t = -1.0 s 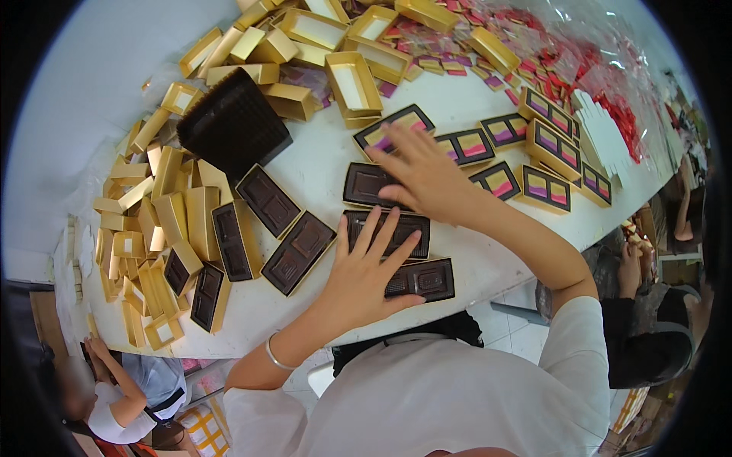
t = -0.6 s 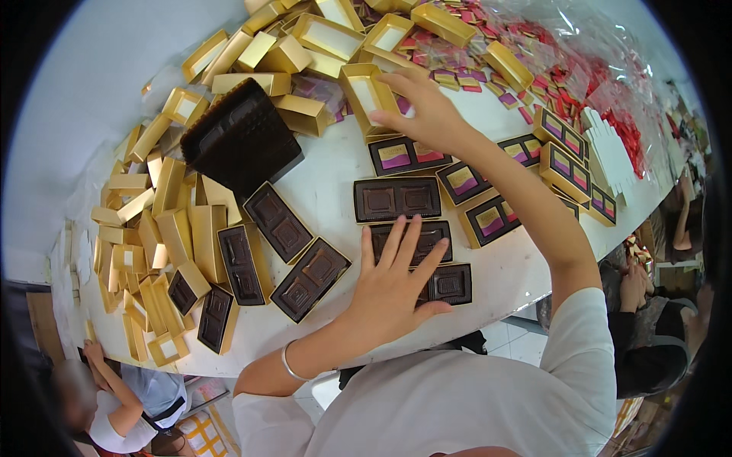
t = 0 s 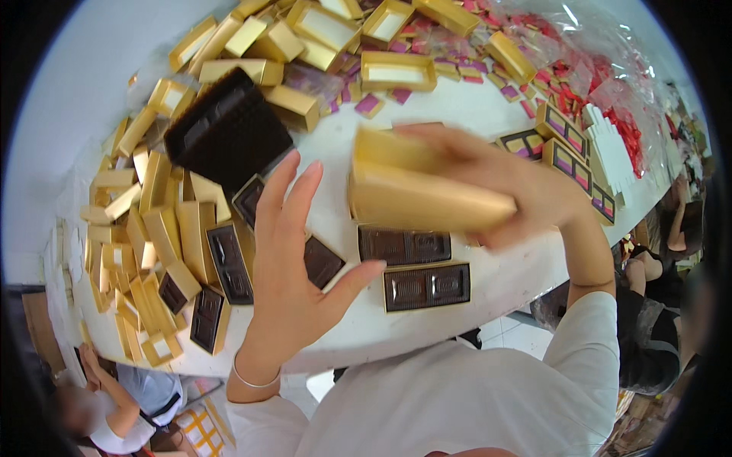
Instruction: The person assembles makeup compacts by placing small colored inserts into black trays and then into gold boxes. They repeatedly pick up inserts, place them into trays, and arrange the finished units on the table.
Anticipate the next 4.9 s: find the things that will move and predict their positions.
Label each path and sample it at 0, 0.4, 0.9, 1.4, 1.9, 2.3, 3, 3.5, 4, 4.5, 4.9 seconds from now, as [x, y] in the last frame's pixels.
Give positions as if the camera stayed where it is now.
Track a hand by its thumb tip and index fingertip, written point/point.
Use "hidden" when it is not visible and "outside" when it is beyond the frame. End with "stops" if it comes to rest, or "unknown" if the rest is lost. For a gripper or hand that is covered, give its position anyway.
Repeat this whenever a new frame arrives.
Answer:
nested open gold boxes: [426, 183] [470, 352] [357, 319] [368, 318] stops
open gold box: [398, 72] [398, 72] [398, 72] [404, 71] [469, 74] stops
heap of empty gold boxes: [320, 29] [320, 29] [320, 29] [320, 29] [319, 16] [209, 47] [199, 52] [243, 33] [242, 41] stops
bunch of purple-and-gold inserts: hidden hidden hidden hidden hidden hidden hidden [324, 41] [311, 34] [291, 102] [280, 159]
left hand: [374, 261]/[315, 167] [421, 300]/[433, 244] [320, 185]/[321, 160] [381, 73]/[375, 52] [378, 72]/[371, 66] [301, 17]/[279, 14] [291, 19]/[295, 22] [308, 5]/[319, 14] [288, 4]/outside [232, 69]/[276, 61] [254, 117]/[282, 111]
right hand: [479, 239]/[416, 192] [506, 368]/[470, 371] [396, 365]/[365, 337] [401, 61]/[391, 51] [385, 36]/[380, 27] [271, 0]/[261, 7] [239, 5]/outside [309, 13]/[322, 3] [299, 9]/[297, 2] [262, 61]/[268, 60] [267, 107]/[264, 110]

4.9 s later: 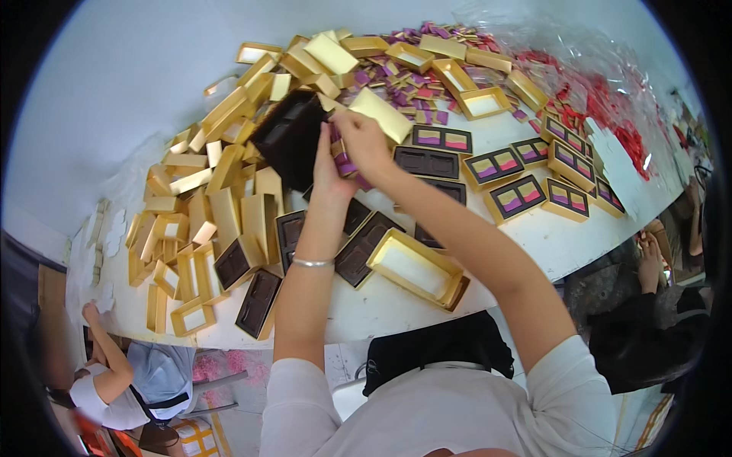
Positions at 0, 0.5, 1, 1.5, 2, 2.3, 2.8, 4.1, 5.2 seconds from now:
bunch of purple-and-gold inserts: [345, 158] [349, 141] [360, 149] [363, 150] [384, 166] [376, 160] [368, 152] [402, 170] [386, 159]
purple-and-gold insert: hidden [417, 141] [418, 157] [415, 180] stops
purple-and-gold insert: hidden hidden hidden hidden [407, 142] [423, 144] [434, 218] [428, 208] [428, 208]
purple-and-gold insert: hidden hidden hidden hidden hidden hidden hidden [439, 151] [457, 245]
black tray in gold box: [427, 162] [427, 162] [427, 162] [427, 177] stops
black tray in gold box: [444, 192] [444, 192] [444, 192] [444, 192] [444, 192] [444, 192] [437, 210] [441, 204] [441, 204]
black tray in gold box: [432, 232] [432, 232] [432, 232] [432, 232] [432, 232] [432, 232] [432, 232] [432, 232] [473, 244]
left hand: [330, 122]/[350, 121] [336, 120]/[354, 123] [352, 125]/[368, 130] [352, 124]/[368, 130] [381, 132]/[394, 140] [373, 127]/[393, 131] [363, 123]/[380, 128] [406, 137]/[419, 155] [384, 127]/[408, 138]
right hand: [343, 112]/[338, 117] [431, 147]/[421, 123] [419, 152]/[415, 145] [418, 185]/[413, 175] [412, 145]/[404, 130] [435, 148]/[425, 130] [439, 223]/[426, 204] [440, 156]/[437, 144] [461, 249]/[467, 244]

